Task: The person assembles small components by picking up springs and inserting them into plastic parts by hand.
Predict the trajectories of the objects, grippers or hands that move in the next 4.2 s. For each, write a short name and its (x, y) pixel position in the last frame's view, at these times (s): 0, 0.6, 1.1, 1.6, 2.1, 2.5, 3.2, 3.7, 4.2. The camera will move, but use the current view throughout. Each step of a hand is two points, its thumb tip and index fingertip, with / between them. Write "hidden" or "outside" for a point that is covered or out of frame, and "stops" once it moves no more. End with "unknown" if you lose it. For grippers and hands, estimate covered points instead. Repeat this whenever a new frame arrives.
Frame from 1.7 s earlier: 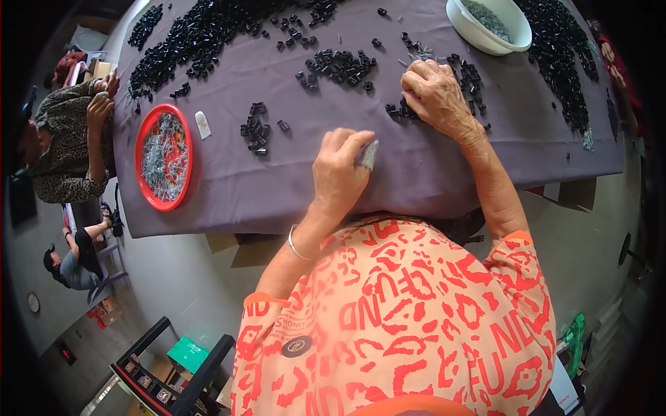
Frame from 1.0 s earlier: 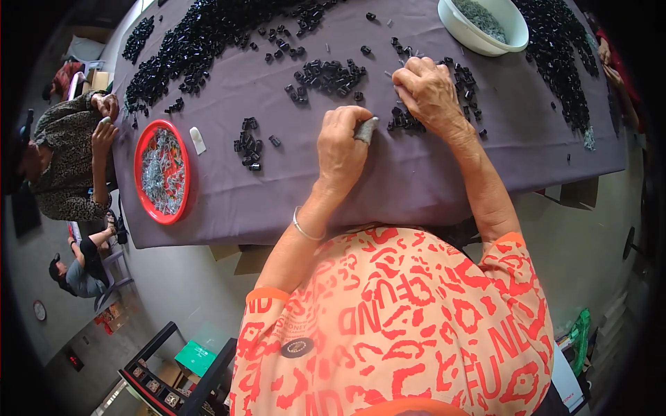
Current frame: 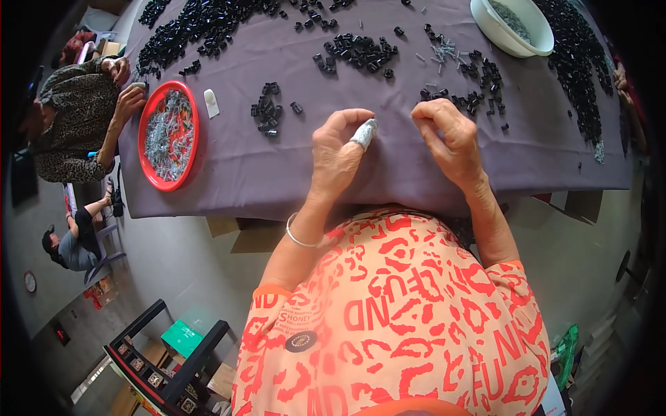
black plastic part: hidden hidden hidden hidden (391, 126) (382, 148) (373, 169) (371, 169) (363, 160)
small metal spring: hidden hidden hidden hidden (439, 121) (417, 139) (375, 168) (374, 171) (370, 160)
left hand: (373, 127)/(373, 115) (403, 98)/(409, 88) (390, 99)/(391, 90) (411, 113)/(409, 101) (381, 130)/(388, 116) (372, 156)/(376, 140) (369, 178)/(366, 162) (369, 178)/(365, 161) (358, 166)/(353, 152)
right hand: (420, 120)/(417, 113) (442, 129)/(443, 123) (443, 127)/(445, 122) unknown

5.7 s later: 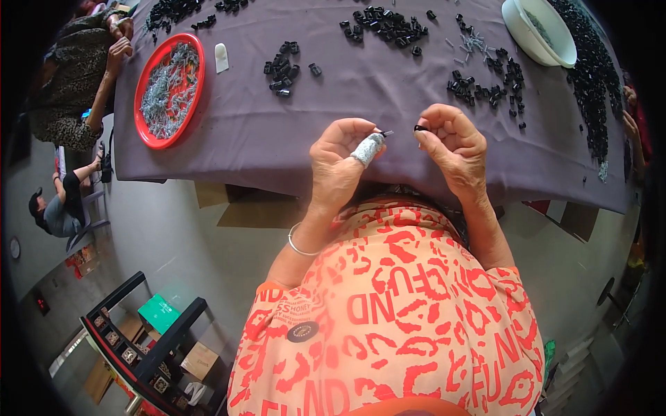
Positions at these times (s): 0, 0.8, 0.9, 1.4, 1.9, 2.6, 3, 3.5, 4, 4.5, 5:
black plastic part: hidden (389, 146) (388, 147) (388, 145) (405, 123) hidden hidden hidden hidden hidden hidden
black plastic part: (420, 128) (397, 148) (396, 148) (394, 146) (408, 124) (420, 104) hidden hidden hidden hidden hidden
right hand: (419, 133)/(419, 119) (409, 150)/(403, 141) (408, 150)/(402, 141) (405, 151)/(398, 139) (418, 129)/(415, 120) (427, 106)/(419, 78) (429, 111)/(413, 67) (393, 110)/(386, 69) (373, 114)/(363, 73) (426, 77)/(427, 64) (449, 63)/(453, 62)

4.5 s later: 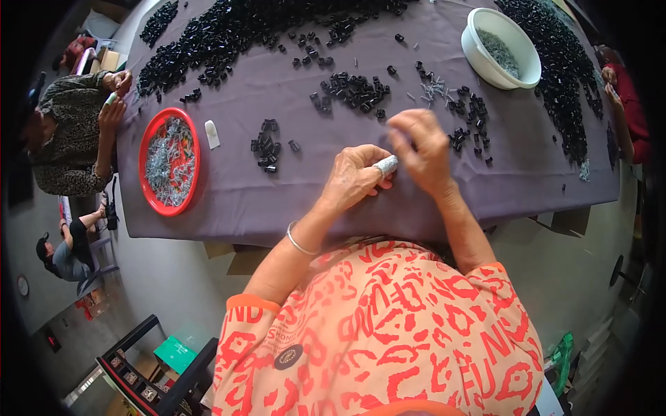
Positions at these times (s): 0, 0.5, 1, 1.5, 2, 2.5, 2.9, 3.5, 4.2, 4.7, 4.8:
black plastic part: hidden hidden hidden (408, 136) (393, 141) (376, 146) (384, 150) (388, 165) (382, 187) (373, 195) (372, 194)
small metal spring: hidden hidden hidden hidden hidden hidden hidden (399, 166) (385, 189) (376, 195) (376, 194)
left hand: (391, 166)/(388, 164) (302, 144)/(300, 139) (380, 116)/(373, 109) (404, 145)/(401, 132) (392, 142)/(393, 132) (372, 154)/(373, 139) (376, 158)/(375, 145) (380, 171)/(377, 155) (376, 197)/(370, 173) (367, 202)/(361, 182) (367, 201)/(361, 181)
right hand: (394, 134)/(393, 123) (416, 111)/(420, 108) (442, 125)/(444, 119) (438, 149)/(440, 144) (431, 151)/(432, 144) (435, 149)/(435, 144) (437, 148)/(437, 144) (407, 171)/(410, 165) (395, 189)/(396, 187) (385, 195)/(383, 185) (384, 194)/(383, 187)

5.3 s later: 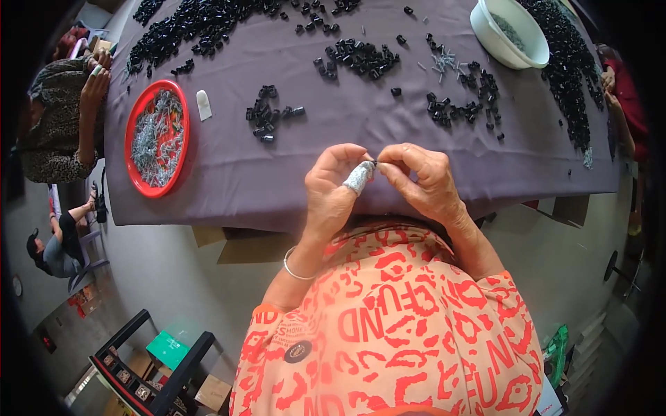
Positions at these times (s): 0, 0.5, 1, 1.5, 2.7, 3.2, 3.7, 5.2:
black plastic part: (395, 92) (399, 88) (397, 117) (395, 157) (384, 171) (387, 137) (389, 133) hidden
small metal spring: (377, 163) (377, 149) (375, 149) (384, 160) hidden hidden hidden hidden
left hand: (368, 167)/(362, 149) (365, 156)/(359, 142) (362, 156)/(356, 143) (371, 168)/(365, 152) (373, 178)/(370, 162) (369, 138)/(373, 126) (374, 134)/(378, 128) (373, 145)/(372, 130)
right hand: (389, 160)/(386, 153) (404, 91)/(401, 82) (400, 125)/(397, 113) (401, 163)/(401, 153) (390, 177)/(389, 167) (396, 136)/(390, 128) (393, 139)/(381, 108) (339, 156)/(325, 117)

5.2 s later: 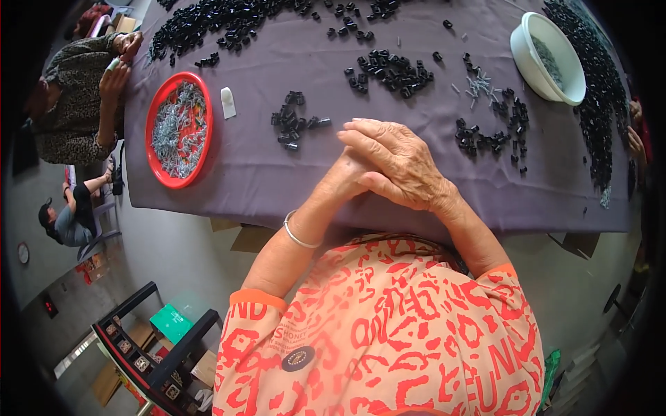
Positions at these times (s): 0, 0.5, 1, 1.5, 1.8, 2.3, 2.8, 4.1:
left hand: (394, 165)/(395, 149) (393, 169)/(396, 149) (357, 150)/(357, 140) (417, 86)/(417, 72) (425, 127)/(432, 111) (436, 88)/(445, 76) (456, 74)/(461, 66) (408, 125)/(407, 116)
right hand: (359, 176)/(349, 136) (361, 174)/(354, 134) (447, 91)/(450, 86) (466, 115)/(469, 109) (475, 136)/(481, 129) (483, 140)/(487, 136) (473, 141)/(476, 135) (433, 131)/(432, 128)

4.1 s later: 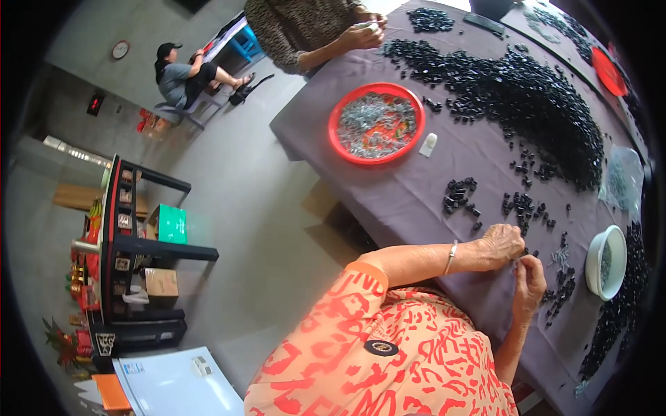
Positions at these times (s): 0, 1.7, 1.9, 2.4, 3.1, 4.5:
black plastic part: hidden (511, 253) (507, 265) (500, 273) (491, 278) (500, 265)
small metal spring: hidden (513, 256) (510, 268) (501, 275) (492, 280) (503, 268)
black plastic part: hidden (536, 252) (536, 252) (536, 252) (536, 252) (519, 274)
left hand: (505, 251)/(508, 246) (504, 252)/(506, 250) (502, 263)/(503, 259) (494, 275)/(498, 268) (487, 277)/(489, 273) (494, 263)/(495, 260)
right hand: (518, 264)/(520, 262) (516, 262)/(520, 258) (512, 273)/(517, 269) (504, 282)/(508, 276) (494, 286)/(497, 281) (514, 278)/(519, 270)

